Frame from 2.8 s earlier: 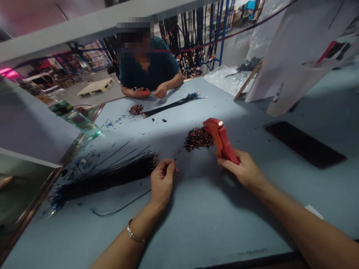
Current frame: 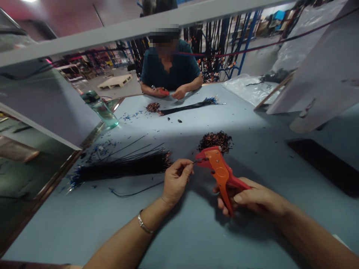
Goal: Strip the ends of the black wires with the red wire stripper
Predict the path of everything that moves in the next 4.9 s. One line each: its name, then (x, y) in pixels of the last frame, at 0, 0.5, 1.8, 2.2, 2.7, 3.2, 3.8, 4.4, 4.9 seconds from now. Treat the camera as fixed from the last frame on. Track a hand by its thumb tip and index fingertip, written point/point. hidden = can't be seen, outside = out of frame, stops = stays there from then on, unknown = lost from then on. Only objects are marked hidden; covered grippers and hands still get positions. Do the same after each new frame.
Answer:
red and orange wire stripper: (222, 173) (220, 178) (218, 175) (219, 174) (232, 159) (227, 167) (209, 187) stops
single black wire: (147, 191) (148, 189) (151, 183) (151, 182) (152, 182) (152, 182) (156, 184) stops
left hand: (194, 164)/(193, 165) (194, 168)/(195, 174) (194, 166)/(195, 172) (195, 166)/(195, 171) (190, 162)/(192, 167) (193, 165)/(195, 170) (206, 182)/(205, 183) (211, 188)/(206, 186) (213, 192)/(208, 184)
right hand: (235, 201)/(218, 192) (235, 206)/(219, 198) (221, 199)/(232, 206) (223, 195)/(232, 202) (233, 178)/(231, 182) (225, 191)/(218, 181) (224, 189)/(218, 173) (223, 186)/(221, 178) (227, 186)/(223, 185)

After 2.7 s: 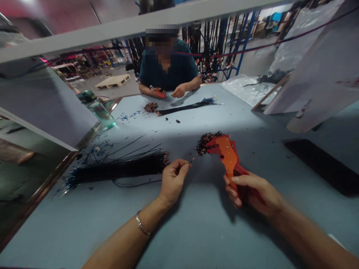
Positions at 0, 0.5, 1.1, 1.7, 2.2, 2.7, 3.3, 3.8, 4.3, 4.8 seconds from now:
red and orange wire stripper: (229, 159) (225, 168) (207, 188) (207, 189) (208, 187) (209, 181) (226, 166) (223, 170) (221, 172) (219, 176)
single black wire: (149, 183) (150, 183) (153, 186) (154, 186) (155, 186) (151, 188) (148, 196) stops
left hand: (188, 163)/(189, 168) (191, 166)/(193, 171) (204, 183)/(202, 183) (208, 189)/(204, 187) (211, 193)/(206, 185) (205, 178)/(202, 175) (194, 165)/(195, 167) (192, 166)/(193, 169) (190, 165)/(192, 165) (192, 167)/(196, 169)
right hand: (231, 178)/(229, 182) (222, 192)/(216, 181) (222, 189)/(216, 174) (220, 187)/(219, 178) (225, 187)/(221, 185) (227, 188)/(220, 177) (228, 192)/(218, 186) (224, 193)/(217, 183) (235, 195)/(221, 193) (233, 200)/(218, 197)

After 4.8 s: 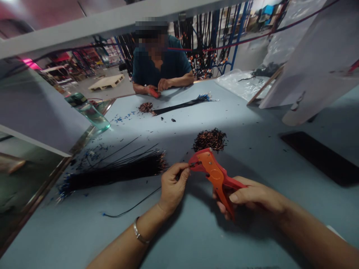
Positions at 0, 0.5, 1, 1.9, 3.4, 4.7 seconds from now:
red and orange wire stripper: (217, 176) (216, 174) (215, 173) (215, 174) (208, 182) (206, 187)
single black wire: (144, 200) (143, 200) (142, 200) (141, 193) (149, 188) (151, 189)
left hand: (189, 168)/(193, 169) (189, 168)/(192, 172) (189, 169)/(192, 172) (188, 169)/(192, 173) (201, 177)/(196, 174) (209, 193)/(201, 186)
right hand: (231, 200)/(216, 197) (224, 197)/(219, 199) (224, 197)/(222, 200) (219, 196)/(230, 206) (224, 186)/(215, 170) (223, 184)/(219, 181)

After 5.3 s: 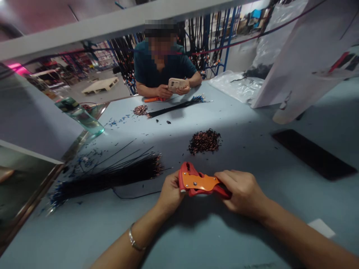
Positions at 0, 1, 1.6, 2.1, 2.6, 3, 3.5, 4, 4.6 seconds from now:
red and orange wire stripper: (204, 183) (203, 173) (217, 155) (213, 161) (218, 154) (220, 157) (219, 159) stops
single black wire: (145, 195) (137, 197) (144, 190) (162, 173) (176, 160) (137, 191) (139, 191) (139, 190) (136, 192)
left hand: (198, 184)/(199, 179) (179, 165)/(182, 168) (178, 163)/(177, 165) unknown
right hand: (219, 186)/(214, 181) (218, 179)/(212, 165) (222, 184)/(210, 173) (221, 186)/(208, 175) (225, 181)/(209, 170) (227, 182)/(210, 172) (224, 183)/(208, 175) stops

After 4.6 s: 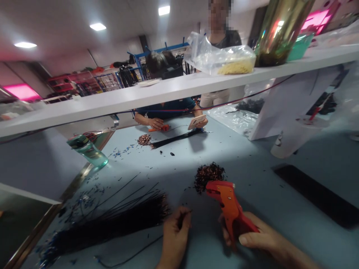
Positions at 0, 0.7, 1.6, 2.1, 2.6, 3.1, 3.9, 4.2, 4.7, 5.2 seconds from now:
single black wire: (146, 247) (149, 244) (153, 239) stops
right hand: (242, 241)/(222, 225) (241, 240)/(224, 228) (242, 241)/(222, 226) (242, 240)/(224, 228) (243, 242)/(225, 228) (240, 242)/(223, 229) (242, 243)/(228, 238) stops

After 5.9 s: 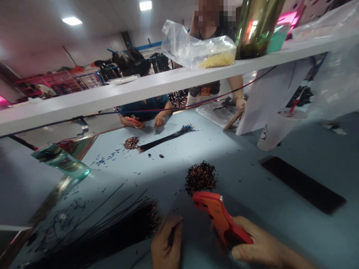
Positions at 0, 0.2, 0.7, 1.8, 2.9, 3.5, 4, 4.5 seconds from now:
red and orange wire stripper: (220, 216) (221, 216) (217, 223) (215, 239) (214, 235) (212, 231) (221, 216) (212, 224)
single black wire: (142, 257) (142, 258) (131, 264) (135, 256) (134, 254) (135, 254) (133, 255) (132, 257)
left hand: (181, 224)/(184, 222) (179, 222)/(181, 219) (178, 222)/(183, 219) (183, 229)/(187, 232) (181, 229)/(189, 232) (182, 229)/(188, 230) (178, 220)/(181, 223) (178, 220)/(182, 222)
right hand: (235, 256)/(223, 247) (236, 257)/(222, 246) (236, 257)/(216, 246) outside/(219, 266) (223, 266)/outside (218, 265)/outside (228, 245)/(223, 247) (225, 231)/(219, 210)

